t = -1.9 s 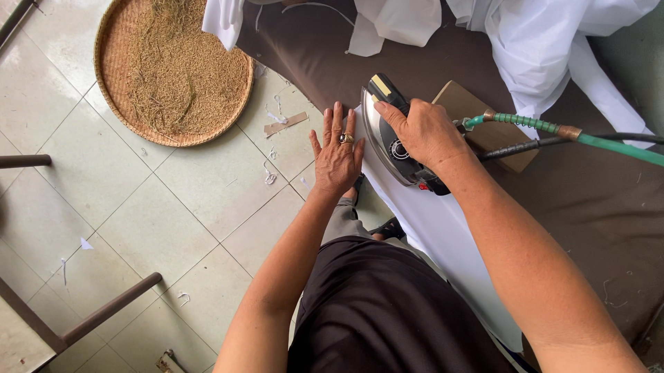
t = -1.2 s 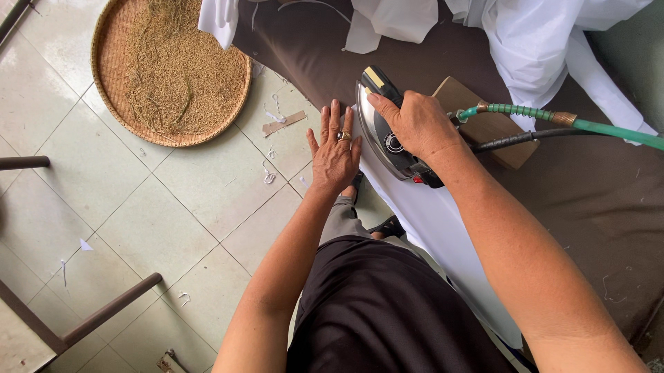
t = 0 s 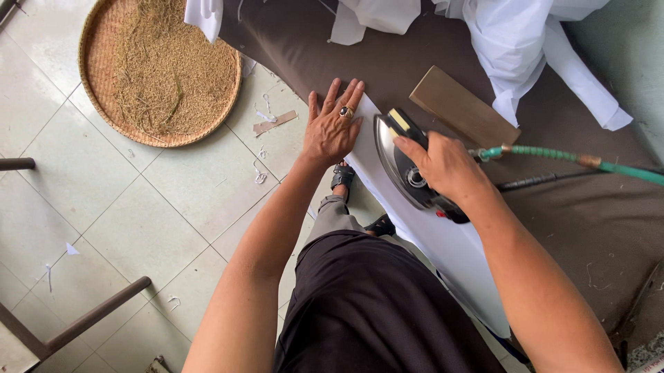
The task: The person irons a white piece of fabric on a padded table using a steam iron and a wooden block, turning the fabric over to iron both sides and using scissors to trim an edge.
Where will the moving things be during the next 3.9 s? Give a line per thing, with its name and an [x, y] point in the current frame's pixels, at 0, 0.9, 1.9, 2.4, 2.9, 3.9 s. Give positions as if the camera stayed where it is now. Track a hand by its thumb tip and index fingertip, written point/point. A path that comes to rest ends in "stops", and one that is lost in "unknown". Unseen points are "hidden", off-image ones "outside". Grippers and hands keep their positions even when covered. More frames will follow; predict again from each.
steam iron with black handle: [415, 171] [399, 154] [437, 204] [456, 213] [467, 207] [519, 273]
wooden block: [464, 109] [464, 109] [463, 114] [354, 92] [383, 103] [452, 189]
white fabric panel: [431, 223] [425, 220] [398, 201] stops
left hand: [359, 121]/[361, 84] [354, 117]/[351, 76] [451, 137]/[469, 115] [334, 118]/[368, 99] [353, 128]/[392, 107] [410, 200]/[453, 180]
right hand: [403, 134]/[428, 159] [379, 117]/[405, 139] [431, 181]/[450, 195] [451, 204]/[465, 218] [446, 201]/[465, 220] [513, 274]/[523, 282]

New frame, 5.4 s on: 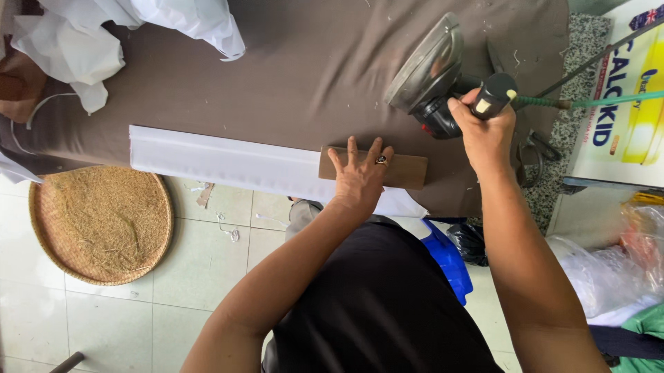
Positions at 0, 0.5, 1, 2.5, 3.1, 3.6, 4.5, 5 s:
wooden block: [373, 167] [392, 171] [287, 156] [188, 82] stops
large dark tailor's scissors: [525, 150] [525, 150] [525, 150] [462, 274] [437, 258] [429, 255] [406, 238] [493, 218]
left hand: [377, 191]/[390, 151] [389, 179]/[406, 155] [297, 181]/[303, 137] [386, 210]/[389, 166] [386, 209]/[388, 166] [387, 211]/[388, 166] [386, 213]/[388, 165] [375, 195]/[382, 163]
right hand: [453, 101]/[461, 103] [446, 108]/[457, 107] [449, 166]/[454, 160] [468, 295]/[457, 290] [429, 278]/[438, 279] [417, 274]/[433, 276] [400, 262]/[408, 270] [479, 230]/[470, 252]

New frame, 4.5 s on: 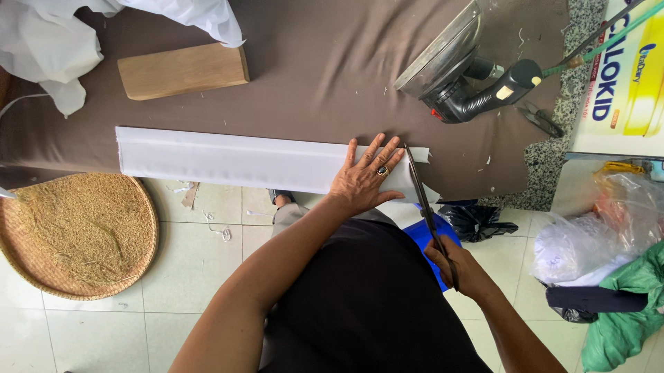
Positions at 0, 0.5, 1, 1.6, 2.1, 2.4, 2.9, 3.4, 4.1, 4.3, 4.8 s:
steam iron with black handle: [459, 73] [459, 73] [459, 73] [489, 41] stops
wooden block: [184, 70] [184, 70] [184, 70] [184, 70] [166, 59] [78, 56] stops
white fabric panel: [272, 163] [272, 164] [278, 169] [282, 169] [289, 170] [294, 172] [292, 175] [260, 99] [291, 113] [289, 121] [286, 119]
large dark tailor's scissors: [430, 223] [520, 196] [524, 145] [504, 155] [481, 166] stops
left hand: [403, 199]/[402, 151] [389, 182]/[395, 149] [225, 140]/[237, 119] [195, 142]/[207, 127] [179, 86]/[156, 37] [157, 110]/[160, 97] [164, 156]/[175, 147] [1, 67]/[0, 61] [166, 166]/[172, 163] [166, 183]/[174, 174] [267, 169]/[262, 170]
right hand: [421, 247]/[426, 254] [497, 209]/[488, 231] [495, 170]/[532, 151] [496, 66]/[524, 62] [458, 122]/[477, 113] [398, 160]/[405, 145] [405, 181]/[404, 171] [527, 131]/[534, 121] [403, 181]/[402, 178] [405, 195]/[404, 192] [363, 158]/[392, 129]

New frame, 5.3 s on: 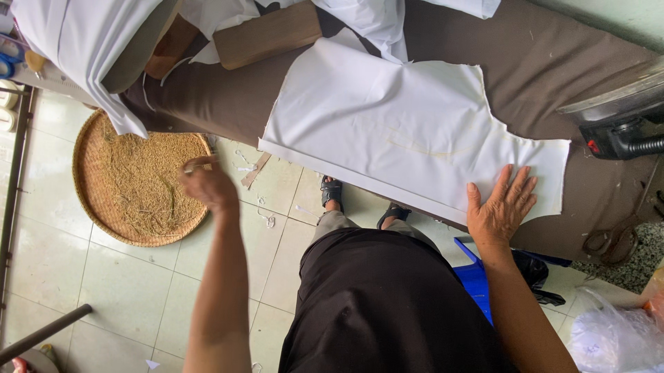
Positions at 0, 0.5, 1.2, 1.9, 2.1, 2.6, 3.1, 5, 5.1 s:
steam iron with black handle: [622, 114] [622, 114] [622, 114] [622, 114] [633, 97] [450, 189] [329, 139] [322, 107] [326, 113]
white fabric panel: [407, 133] [417, 140] [407, 135] [405, 138] [405, 140] [397, 128] [389, 159] stops
left hand: [202, 160]/[208, 162] [319, 155]/[306, 132] [293, 132]/[275, 100] [373, 141]/[359, 104] [367, 137]/[353, 106] [342, 150]/[322, 121] [422, 202]/[400, 173] unknown
right hand: [469, 185]/[509, 167] [489, 201]/[536, 185] [424, 200]/[462, 168] [630, 154]/outside [635, 122]/[652, 126] [430, 197]/[467, 190] [292, 145]/[326, 134] [278, 100]/[319, 88] [285, 105]/[324, 95]

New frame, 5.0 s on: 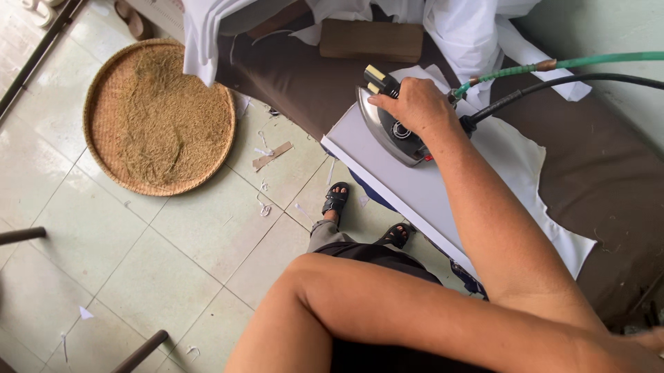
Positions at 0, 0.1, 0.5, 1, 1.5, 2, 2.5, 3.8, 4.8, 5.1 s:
steam iron with black handle: [396, 119] [398, 125] [425, 146] [504, 205] [545, 226] [557, 238] [611, 248] [574, 254] [579, 231] [578, 234]
white fabric panel: [436, 186] [436, 186] [436, 186] [436, 186] [446, 163] [456, 166] [466, 173] [464, 172] [470, 179] [470, 179]
right hand: [370, 97]/[406, 101] [374, 104]/[408, 109] [404, 124]/[428, 133] [465, 175]/[491, 196] [534, 204]/[556, 224] [547, 216]/[561, 237] [615, 217]/[623, 245] [555, 245]/[574, 254] [557, 222]/[572, 230] [552, 223]/[574, 238]

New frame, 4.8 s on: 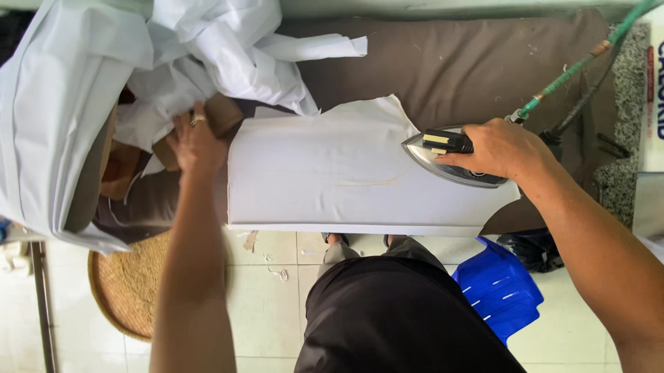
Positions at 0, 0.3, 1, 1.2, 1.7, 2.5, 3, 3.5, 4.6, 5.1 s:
steam iron with black handle: [454, 155] [460, 155] [487, 136] [493, 115] [512, 39] [493, 58] [493, 58] [493, 58] [430, 183] [269, 195]
wooden block: [199, 130] [208, 132] [395, 183] [415, 170] [485, 146] [192, 176] [164, 181] stops
white fabric panel: [358, 171] [358, 171] [358, 171] [358, 171] [358, 171] [346, 169] [352, 167] [349, 192] [342, 186] [323, 165]
left hand: [206, 146]/[197, 100] [220, 151]/[193, 120] [404, 202]/[421, 180] [421, 191]/[441, 165] [496, 165]/[512, 137] [209, 189]/[198, 160] [235, 207]/[229, 209] [236, 229]/[220, 224] [287, 201]/[264, 177] [253, 190]/[239, 166]
right hand: [438, 158]/[463, 148] [440, 157]/[472, 151] [469, 125]/[497, 125] [473, 104]/[497, 106] [517, 58]/[526, 57] [488, 186]/[513, 177] [484, 192]/[492, 199] [488, 226]/[500, 226] [429, 148]/[430, 170] [245, 216]/[279, 206]

